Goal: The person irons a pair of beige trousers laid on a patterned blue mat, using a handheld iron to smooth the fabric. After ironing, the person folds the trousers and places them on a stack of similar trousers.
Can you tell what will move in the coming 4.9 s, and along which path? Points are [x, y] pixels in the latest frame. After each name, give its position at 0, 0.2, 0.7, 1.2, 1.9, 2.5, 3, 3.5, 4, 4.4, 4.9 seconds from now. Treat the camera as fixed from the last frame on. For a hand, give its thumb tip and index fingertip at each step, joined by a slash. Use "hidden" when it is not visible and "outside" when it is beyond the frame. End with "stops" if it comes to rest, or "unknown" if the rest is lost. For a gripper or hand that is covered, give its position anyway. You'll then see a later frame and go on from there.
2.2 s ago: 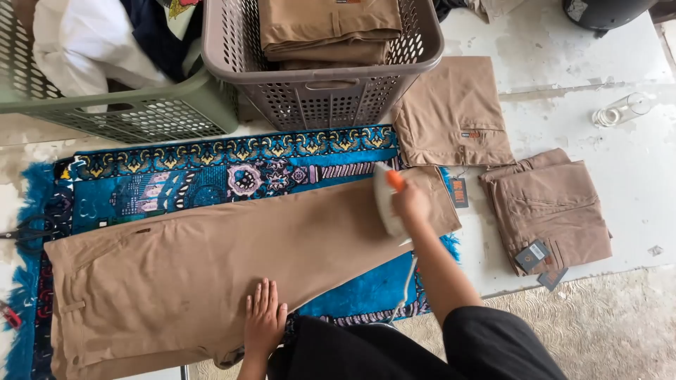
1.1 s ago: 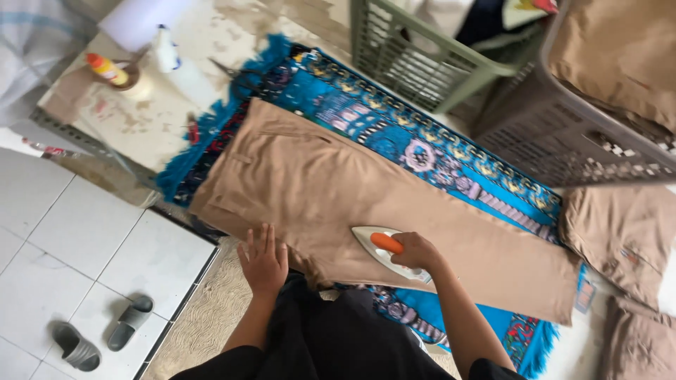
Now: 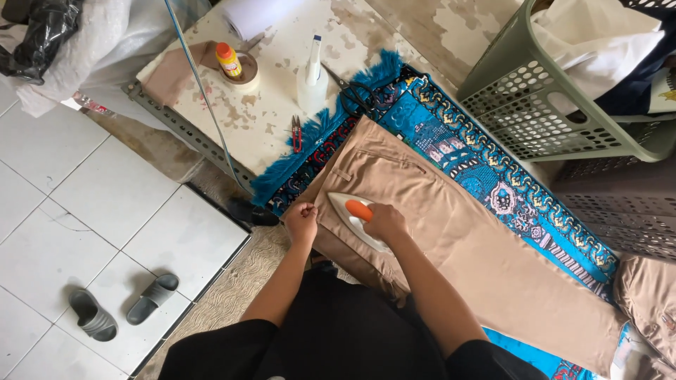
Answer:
white iron with orange handle: [359, 218] [367, 233] [371, 240] [368, 238] [378, 244] [370, 241] [367, 241] [362, 238] [362, 238] [364, 241] [368, 246]
left hand: [315, 209]/[312, 207] [314, 211]/[311, 208] [312, 210]/[307, 211] [312, 211]/[308, 213] [318, 218]/[312, 227] [320, 216]/[313, 227] [318, 219]/[308, 227] [320, 216]/[312, 224] stops
right hand: [364, 225]/[364, 212] [373, 242]/[370, 228] [378, 247]/[376, 236] [377, 245]/[378, 233] [384, 253]/[385, 242] [375, 251]/[375, 240] [372, 250]/[374, 240] [366, 246]/[369, 236] [368, 248]/[370, 238] [369, 250]/[372, 240] [374, 254]/[375, 244]

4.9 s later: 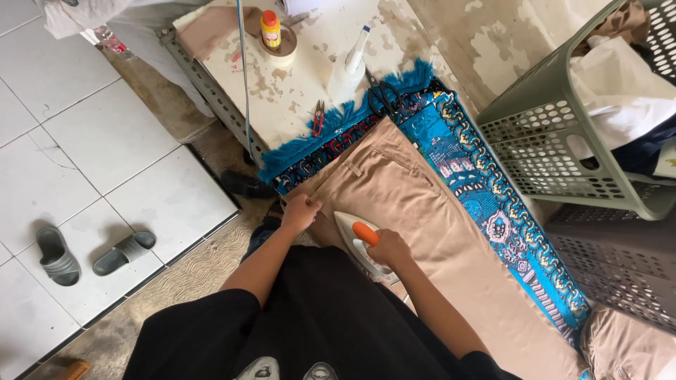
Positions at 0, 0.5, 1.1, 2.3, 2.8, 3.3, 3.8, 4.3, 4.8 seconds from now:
white iron with orange handle: [364, 243] [361, 239] [358, 234] [357, 231] [358, 230] [358, 230] [362, 235] [371, 233] [375, 226]
right hand: [369, 251]/[371, 242] [366, 246]/[369, 238] [361, 241]/[366, 235] [360, 236]/[365, 232] [359, 234]/[365, 229] [362, 237]/[366, 232] [365, 243]/[370, 238] [378, 243]/[381, 232] [385, 234]/[385, 223]

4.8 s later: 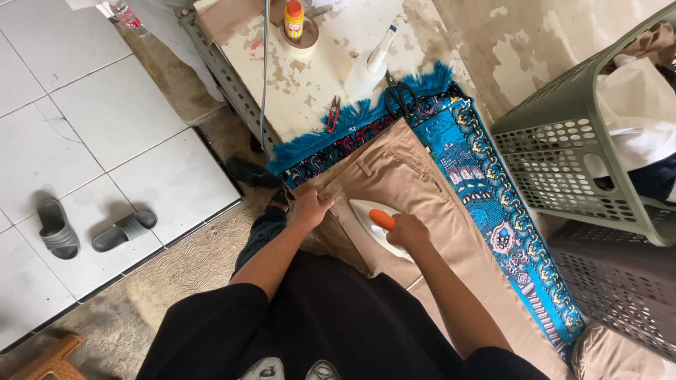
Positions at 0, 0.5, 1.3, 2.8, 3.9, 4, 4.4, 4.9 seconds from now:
white iron with orange handle: [380, 227] [377, 221] [379, 227] [375, 214] [399, 215] [395, 219] [416, 197] [403, 234]
left hand: [332, 197]/[319, 203] [332, 198]/[319, 202] [332, 198]/[319, 203] [332, 199]/[316, 201] [362, 163]/[358, 159] [360, 163]/[357, 158] [362, 192]/[375, 173] [371, 194]/[387, 172]
right hand: [390, 237]/[391, 225] [387, 231]/[387, 221] [390, 237]/[390, 229] [382, 219]/[387, 214] [400, 217]/[405, 217] [398, 221]/[398, 222] [422, 195]/[427, 197] [405, 241]/[412, 239]

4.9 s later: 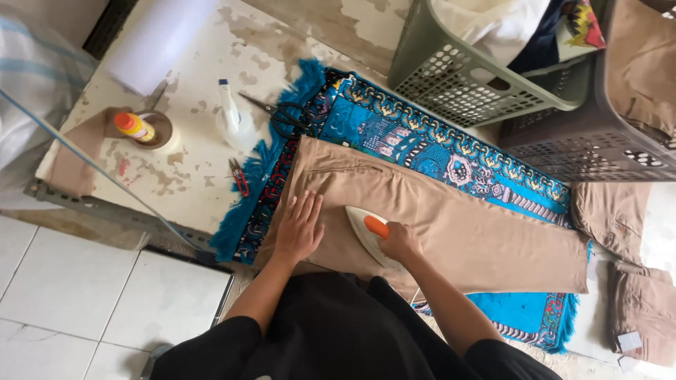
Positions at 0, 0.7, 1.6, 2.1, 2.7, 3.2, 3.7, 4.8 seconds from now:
white iron with orange handle: [374, 234] [374, 216] [385, 199] [376, 201] [369, 196] [349, 202] [355, 199] [349, 210]
left hand: [323, 224]/[322, 197] [331, 202]/[335, 182] [349, 176]/[345, 175] [331, 176]/[327, 171] [314, 176]/[309, 171] [314, 173]/[310, 170] [311, 186]/[312, 165] [309, 180]/[305, 176]
right hand: [379, 240]/[386, 231] [379, 220]/[383, 216] [392, 198]/[395, 204] [380, 200]/[390, 205] [371, 192]/[381, 200] [346, 200]/[358, 203] [356, 195]/[364, 200] [348, 211]/[359, 213]

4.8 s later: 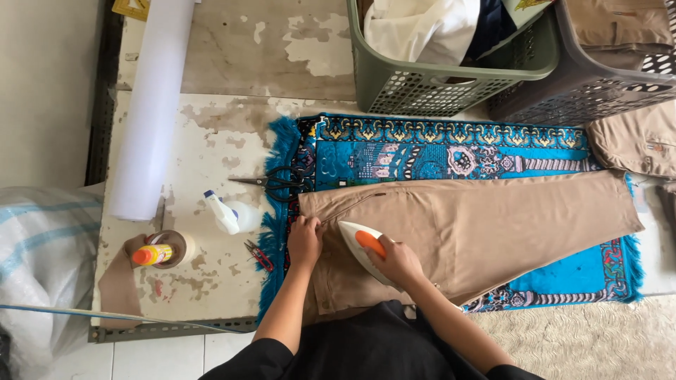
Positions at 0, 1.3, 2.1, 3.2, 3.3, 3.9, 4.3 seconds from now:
white iron with orange handle: [369, 250] [414, 241] [414, 241] [404, 236] [392, 239] [369, 230] [363, 232]
left hand: [322, 230]/[317, 228] [344, 219]/[336, 217] [353, 209]/[349, 211] [342, 215]/[339, 217] [343, 214]/[340, 217] [333, 229]/[338, 222] [334, 237]/[334, 220]
right hand: [367, 253]/[379, 248] [418, 244]/[426, 249] [418, 244]/[426, 247] [404, 237]/[415, 240] [391, 239]/[403, 238] [365, 228]/[382, 226] [359, 233]/[374, 226]

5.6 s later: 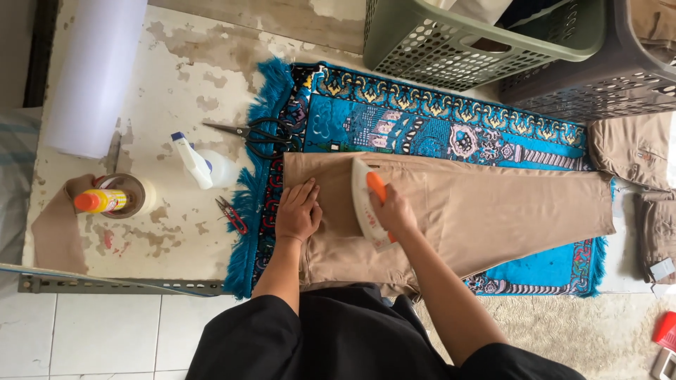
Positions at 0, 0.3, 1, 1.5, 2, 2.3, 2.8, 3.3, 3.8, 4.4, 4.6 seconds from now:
white iron with orange handle: [371, 201] [354, 202] [344, 205] [352, 204] [356, 203] [344, 206] [368, 199] stops
left hand: [315, 202]/[319, 186] [314, 201]/[318, 186] [313, 198]/[310, 194] [303, 200]/[303, 194] [303, 195]/[299, 194] [308, 195]/[310, 186] [306, 189]/[300, 193] [306, 193]/[303, 195] [305, 192]/[301, 201] stops
right hand: [371, 194]/[384, 197] [351, 202]/[369, 202] [341, 206]/[359, 204] [348, 204]/[364, 198] [353, 202]/[368, 200] [340, 205]/[356, 203] [364, 193]/[378, 194] stops

